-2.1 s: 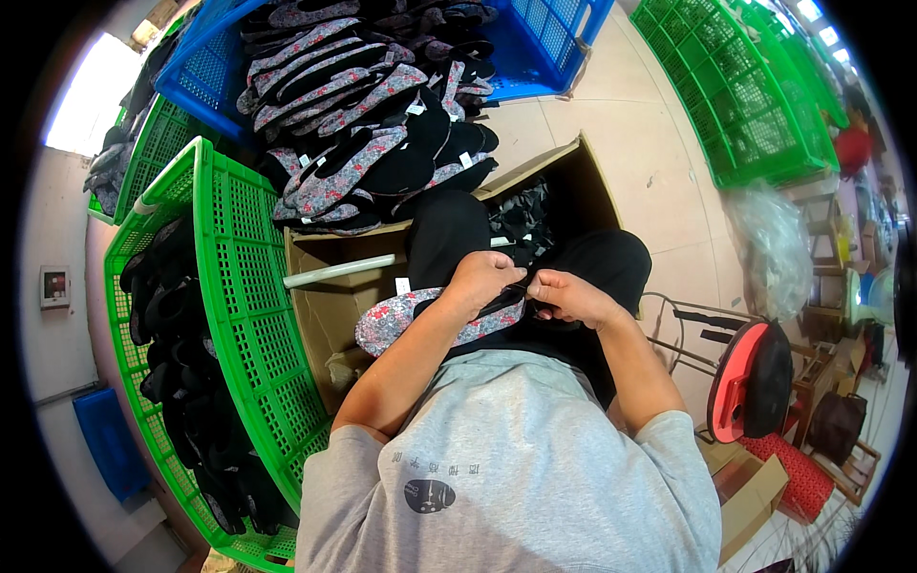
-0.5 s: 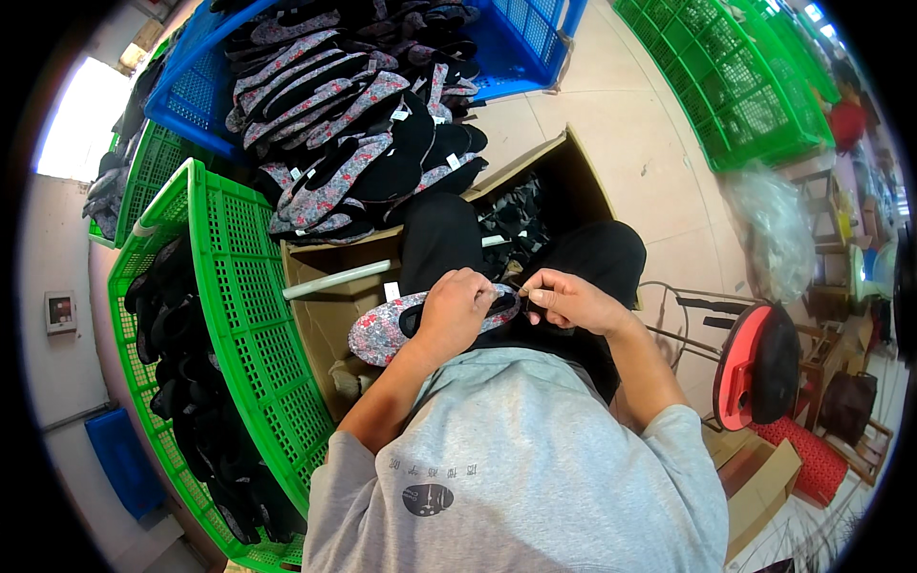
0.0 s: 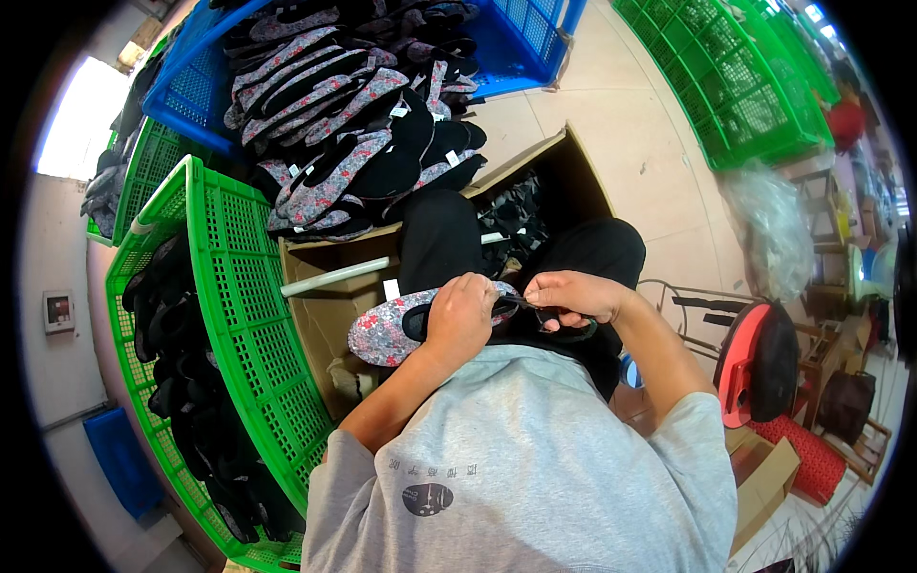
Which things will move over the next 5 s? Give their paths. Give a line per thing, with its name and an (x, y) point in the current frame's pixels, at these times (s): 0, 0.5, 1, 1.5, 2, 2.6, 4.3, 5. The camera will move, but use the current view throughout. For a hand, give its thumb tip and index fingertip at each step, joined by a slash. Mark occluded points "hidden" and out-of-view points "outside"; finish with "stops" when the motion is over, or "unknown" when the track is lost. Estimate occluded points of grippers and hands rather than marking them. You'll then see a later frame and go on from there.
black-handled scissors: (549, 314) (550, 312) (548, 311) (547, 308) (547, 310) (547, 308) (545, 290) (539, 290)
left hand: (494, 292)/(489, 295) (499, 297)/(491, 298) (495, 297)/(491, 297) (494, 294)/(488, 295) (498, 296)/(491, 298) (492, 293)/(487, 294) (486, 267)/(485, 264) (503, 320)/(508, 311)
right hand: (532, 294)/(533, 305) (527, 297)/(531, 306) (523, 294)/(528, 305) (522, 291)/(528, 302) (517, 297)/(528, 307) (522, 292)/(529, 302) (541, 281)/(537, 285) (526, 287)/(520, 287)

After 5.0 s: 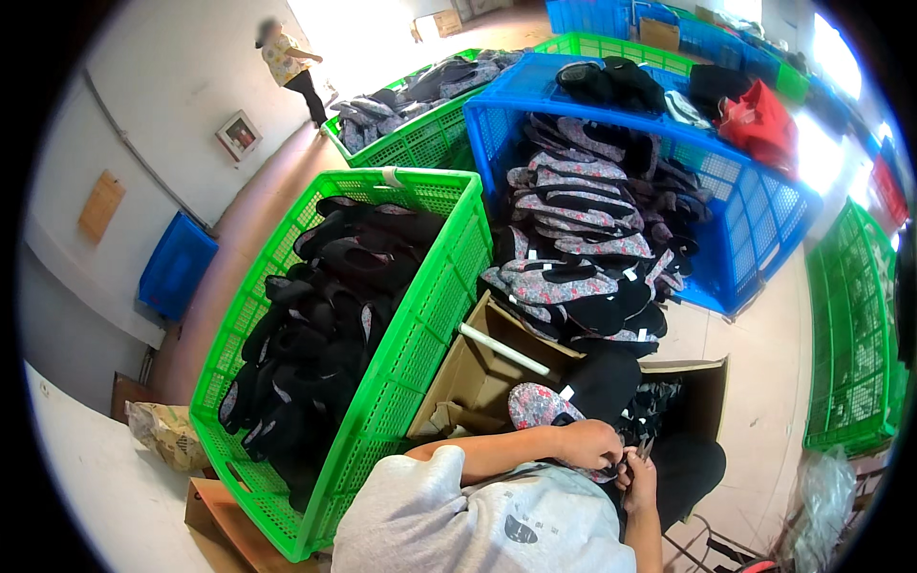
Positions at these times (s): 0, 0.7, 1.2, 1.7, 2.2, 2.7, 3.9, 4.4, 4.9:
black-handled scissors: (639, 461) (635, 468) (647, 470) (637, 473) (638, 471) (620, 458) (619, 443) stops
left hand: (603, 465)/(610, 461) (603, 464)/(607, 460) (602, 464)/(609, 459) (604, 457)/(607, 456) (605, 448)/(608, 447) (605, 413)/(612, 405) stops
right hand: (633, 454)/(628, 452) (626, 460)/(624, 463) (640, 462)/(633, 453) (639, 462)/(632, 458) (637, 463)/(631, 459) (624, 454)/(618, 446) (610, 439)/(621, 430) stops

